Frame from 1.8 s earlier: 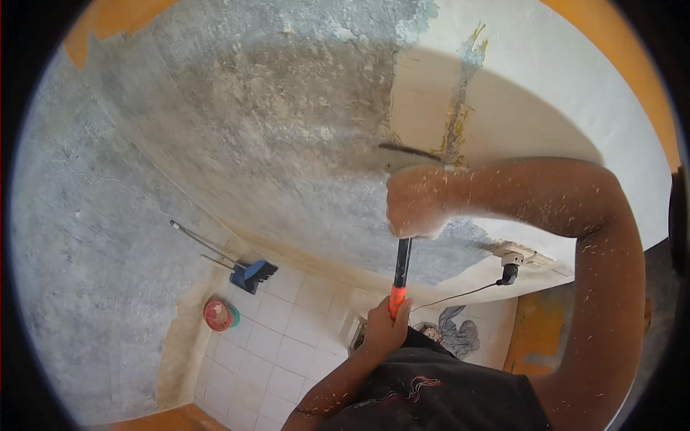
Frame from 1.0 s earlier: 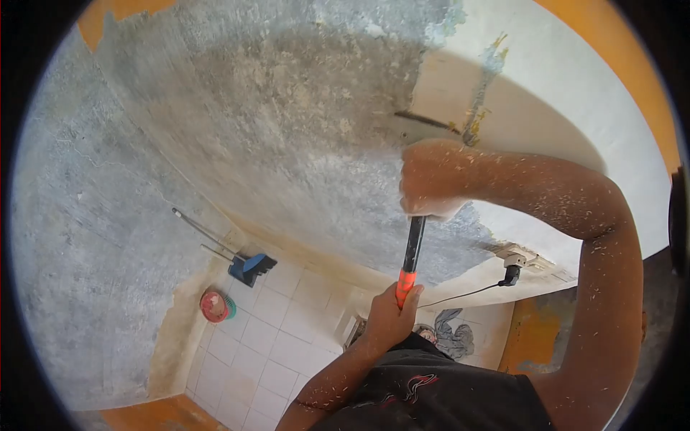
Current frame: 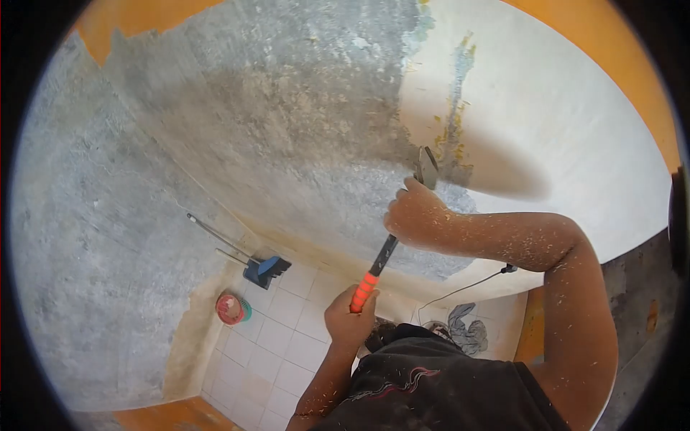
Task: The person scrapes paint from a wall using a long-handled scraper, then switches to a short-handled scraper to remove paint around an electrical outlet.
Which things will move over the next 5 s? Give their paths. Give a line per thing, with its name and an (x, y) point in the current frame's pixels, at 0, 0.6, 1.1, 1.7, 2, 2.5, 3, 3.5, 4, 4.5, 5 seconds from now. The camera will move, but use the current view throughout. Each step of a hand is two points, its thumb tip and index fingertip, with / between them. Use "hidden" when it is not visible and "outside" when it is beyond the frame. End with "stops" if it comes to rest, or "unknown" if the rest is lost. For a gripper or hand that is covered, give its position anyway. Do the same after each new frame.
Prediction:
paint scraper with black and orange handle: (391, 241) (406, 241) (426, 231) (426, 236) (423, 236) (427, 241) (427, 235) (422, 228) (412, 233) (391, 222) (387, 231)
left hand: (372, 295)/(365, 291) (398, 298)/(387, 309) (413, 294)/(407, 302) (424, 291)/(415, 299) (422, 291)/(412, 300) (421, 295)/(412, 305) (420, 288)/(410, 299) (419, 279)/(414, 298) (409, 287)/(399, 303) (389, 271)/(380, 291) (386, 278)/(374, 287)
right hand: (410, 229)/(415, 229) (421, 258)/(419, 255) (437, 195)/(423, 198) (427, 198)/(426, 196) (424, 196)/(426, 191) (424, 204)/(428, 198) (425, 195)/(430, 187) (416, 186)/(419, 178) (409, 195)/(413, 188) (388, 177)/(393, 185) (380, 195)/(385, 189)

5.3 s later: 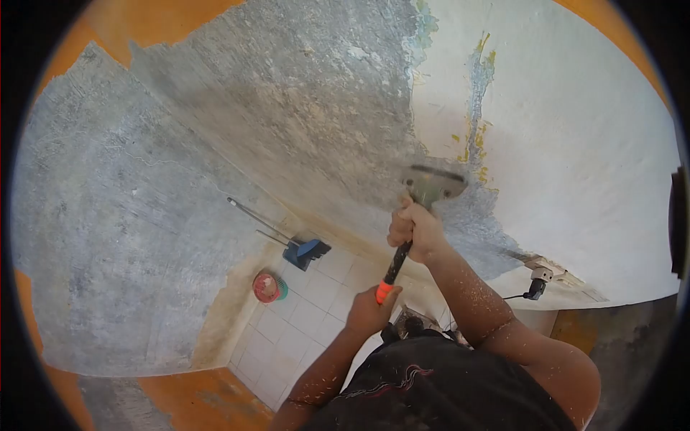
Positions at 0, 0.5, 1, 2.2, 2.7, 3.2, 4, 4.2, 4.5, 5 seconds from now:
paint scraper with black and orange handle: (405, 246) (406, 233) (412, 241) (399, 220) (396, 228) (407, 235) (402, 231) (376, 181) (398, 225) (389, 205)
left hand: (400, 290)/(388, 295) (401, 275)/(389, 279) (405, 282)/(394, 287) (400, 264)/(389, 276) (393, 274)/(378, 287) (405, 278)/(393, 294) (399, 277)/(386, 290) (370, 241)/(356, 260) (395, 273)/(381, 290) (381, 259)/(366, 273)
right hand: (401, 210)/(408, 206) (401, 196)/(409, 191) (408, 210)/(414, 202) (390, 162)/(401, 182) (393, 185)/(398, 182) (397, 180)/(402, 185) (398, 170)/(408, 197) (379, 95)/(388, 133) (395, 160)/(405, 191) (387, 141)/(401, 162)

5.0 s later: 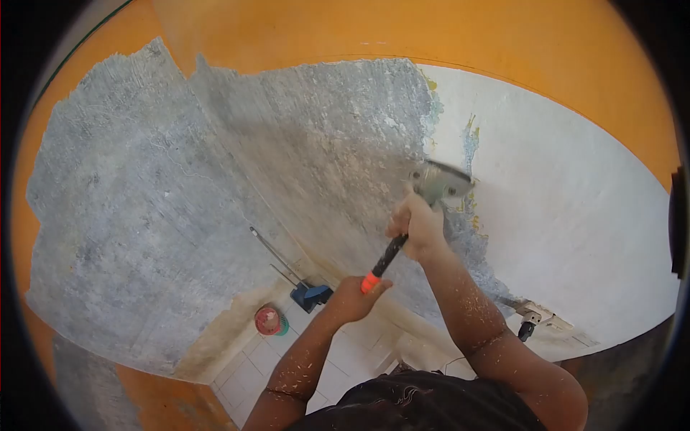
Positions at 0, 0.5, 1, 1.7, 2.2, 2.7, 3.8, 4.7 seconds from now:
paint scraper with black and orange handle: (400, 239) (401, 234) (408, 233) (401, 225) (396, 211) (387, 208) (399, 226) (433, 268)
left hand: (388, 285)/(373, 297) (386, 279)/(370, 293) (398, 278)/(382, 293) (397, 279)/(388, 293) (387, 265)/(388, 284) (383, 261)/(377, 283) (386, 273)/(381, 280) (419, 313)/(417, 324)
right hand: (404, 189)/(412, 205) (405, 187)/(410, 194) (407, 186)/(411, 185) (394, 171)/(401, 187) (387, 157)/(388, 172) (377, 156)/(380, 166) (398, 174)/(399, 181) (445, 211)/(440, 230)

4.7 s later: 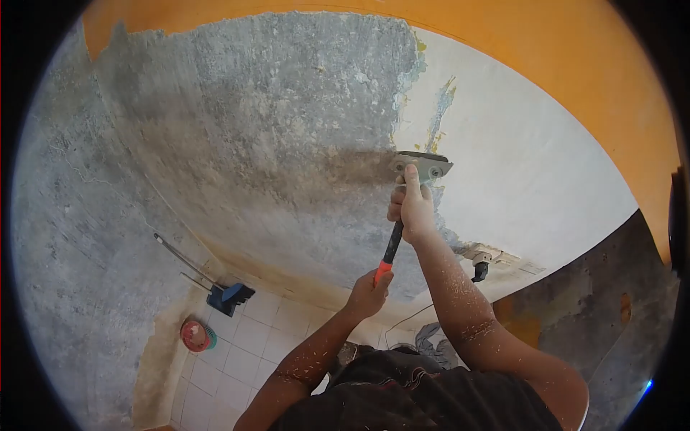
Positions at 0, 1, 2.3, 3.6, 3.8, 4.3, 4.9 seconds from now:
paint scraper with black and orange handle: (399, 225) (411, 236) (396, 236) (381, 199) (379, 225) (396, 279) (406, 280)
left hand: (388, 276)/(387, 288) (402, 284)/(391, 299) (392, 279)/(379, 295) (375, 250)/(362, 270) (374, 266)/(365, 282) (377, 308)/(367, 313) (396, 305)/(381, 316)
right hand: (411, 165)/(405, 185) (420, 175)/(417, 198) (406, 176)/(404, 199) (395, 133)/(393, 158) (391, 164)/(388, 186) (421, 248)/(411, 259) (433, 237)/(423, 248)

